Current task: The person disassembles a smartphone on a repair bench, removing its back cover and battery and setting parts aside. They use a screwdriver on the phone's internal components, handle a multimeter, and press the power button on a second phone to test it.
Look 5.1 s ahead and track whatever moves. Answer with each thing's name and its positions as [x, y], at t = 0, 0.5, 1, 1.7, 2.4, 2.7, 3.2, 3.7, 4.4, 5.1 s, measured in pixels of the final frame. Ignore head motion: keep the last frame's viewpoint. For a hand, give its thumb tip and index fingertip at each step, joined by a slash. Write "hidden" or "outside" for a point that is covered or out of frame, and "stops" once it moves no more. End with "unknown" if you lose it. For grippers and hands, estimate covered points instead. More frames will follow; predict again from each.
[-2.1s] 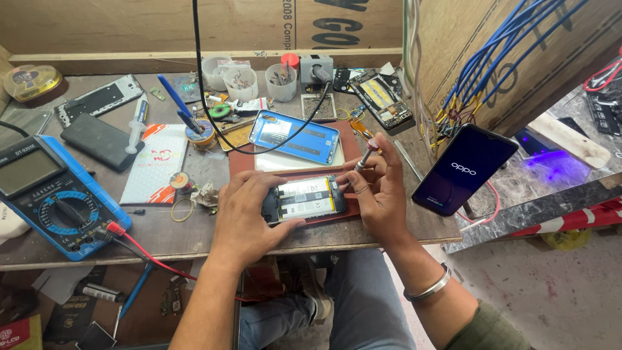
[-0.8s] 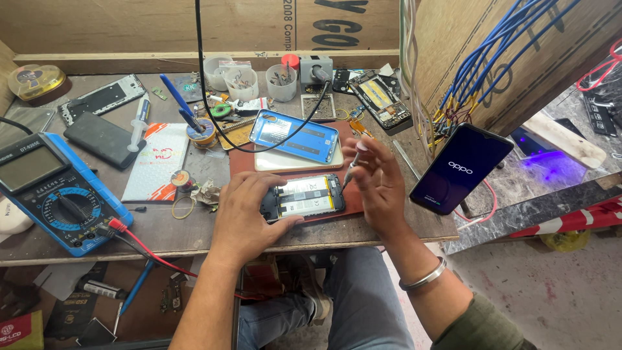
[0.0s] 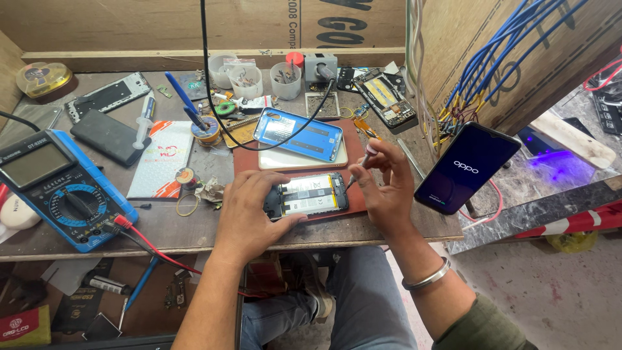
small silver screwdriver with pink cap: [359, 168] [356, 169] [371, 156] [345, 132] [365, 130] [371, 138] [358, 147] [344, 155] [348, 155] [351, 153]
left hand: [302, 217]/[284, 181] [302, 217]/[285, 181] [302, 218]/[285, 183] [302, 217]/[286, 183] [303, 216]/[286, 182] [303, 216]/[286, 182] [300, 220]/[276, 199] stops
right hand: [353, 169]/[371, 141] [359, 177]/[369, 148] [371, 163]/[395, 131] [342, 139]/[356, 107] [351, 133]/[354, 129] [351, 143]/[357, 120] [346, 158]/[375, 115] [334, 152]/[341, 129] [350, 144]/[354, 125] [356, 145]/[359, 121]

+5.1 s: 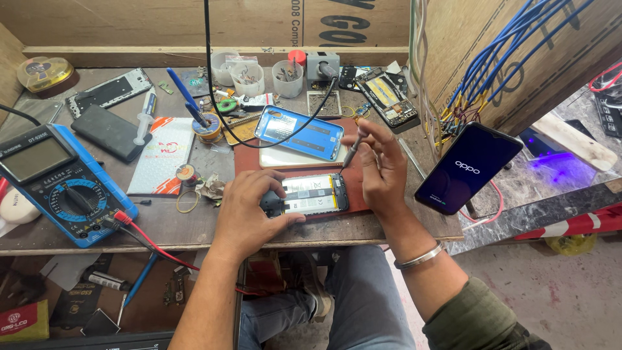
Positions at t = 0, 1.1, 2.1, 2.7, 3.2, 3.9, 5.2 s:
small silver screwdriver with pink cap: [352, 152] [360, 132] [370, 153] [362, 155] [352, 165] [356, 161] [360, 156]
right hand: [358, 144]/[361, 120] [351, 142]/[368, 109] [358, 159]/[382, 120] [350, 166]/[380, 124] [351, 177]/[360, 144] [349, 170]/[366, 140] [349, 170]/[375, 129]

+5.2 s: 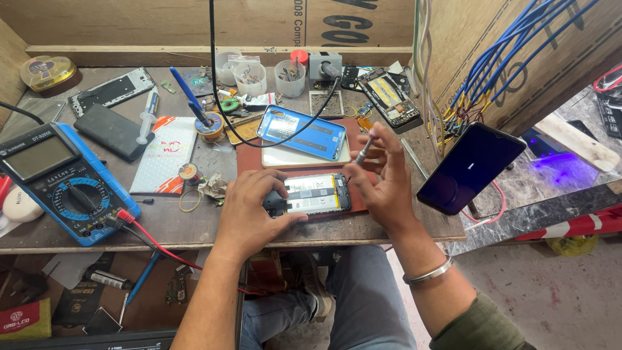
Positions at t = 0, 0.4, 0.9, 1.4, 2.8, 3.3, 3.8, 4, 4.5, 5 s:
small silver screwdriver with pink cap: [362, 156] [362, 156] [358, 161] [358, 128] [358, 182] [346, 189] [356, 187] [351, 187] [355, 187] [346, 192]
right hand: [351, 170]/[378, 129] [348, 168]/[376, 126] [352, 178]/[368, 134] [346, 139]/[346, 118] [352, 198]/[370, 155] [351, 195]/[344, 176] [347, 189]/[357, 169] [359, 186]/[355, 169] [353, 185]/[365, 164] [349, 189]/[348, 172]

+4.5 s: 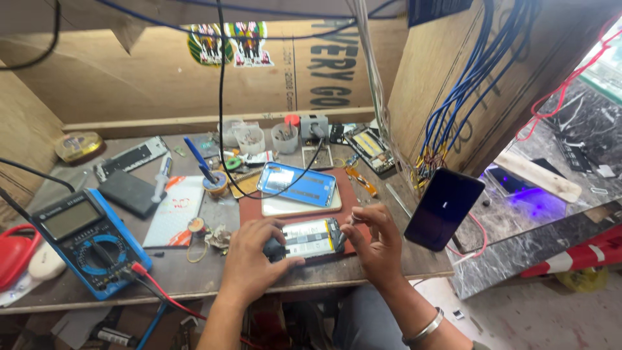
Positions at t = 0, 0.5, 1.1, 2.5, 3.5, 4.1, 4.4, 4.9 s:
small silver screwdriver with pink cap: [348, 229] [339, 234] [341, 236] [359, 192] [356, 188] [357, 220] [348, 234] [349, 226]
right hand: [346, 228]/[355, 208] [342, 232]/[339, 216] [344, 238]/[345, 218] [349, 209]/[380, 164] [343, 197]/[348, 167] [349, 235]/[368, 193] [342, 249]/[353, 222] [339, 232]/[343, 203]

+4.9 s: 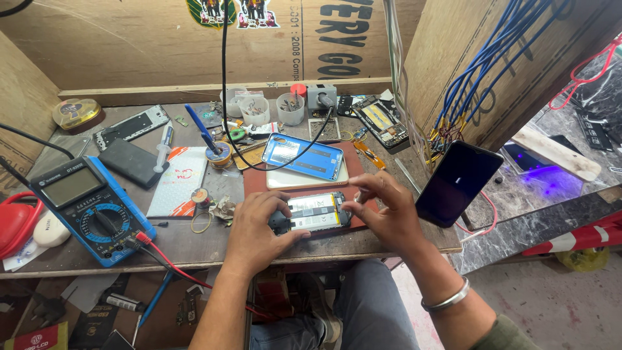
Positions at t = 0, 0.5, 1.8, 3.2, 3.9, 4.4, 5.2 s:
small silver screwdriver with pink cap: [356, 201] [354, 207] [359, 204] [365, 198] [359, 146] [370, 178] [378, 193]
left hand: [306, 235]/[283, 218] [305, 235]/[283, 218] [305, 235]/[283, 218] [306, 235]/[283, 218] [307, 235]/[285, 217] [309, 240]/[287, 194] [320, 236]/[285, 192]
right hand: [345, 207]/[350, 177] [356, 210]/[347, 187] [354, 208]/[358, 180] [359, 210]/[378, 166] [349, 147]/[350, 147] [362, 189]/[355, 183] [356, 205]/[361, 189]

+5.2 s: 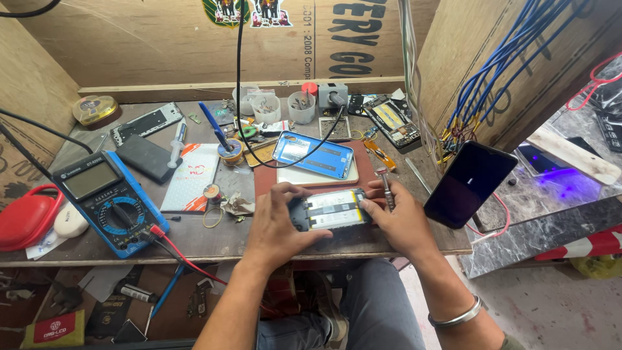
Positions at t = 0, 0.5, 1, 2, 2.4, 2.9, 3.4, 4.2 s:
small silver screwdriver with pink cap: [388, 192] [372, 180] [332, 187] [320, 197] [320, 199] [327, 186] [358, 153] [364, 143]
left hand: [329, 234]/[295, 190] [331, 236]/[306, 181] [320, 238]/[294, 189] [319, 236]/[299, 200] [318, 236]/[299, 203] stops
right hand: [365, 204]/[371, 189] [370, 192]/[368, 174] [327, 202]/[341, 164] [322, 192]/[319, 175] [324, 193]/[321, 169] [319, 202]/[333, 156] [345, 164]/[355, 135] [350, 142]/[350, 139]

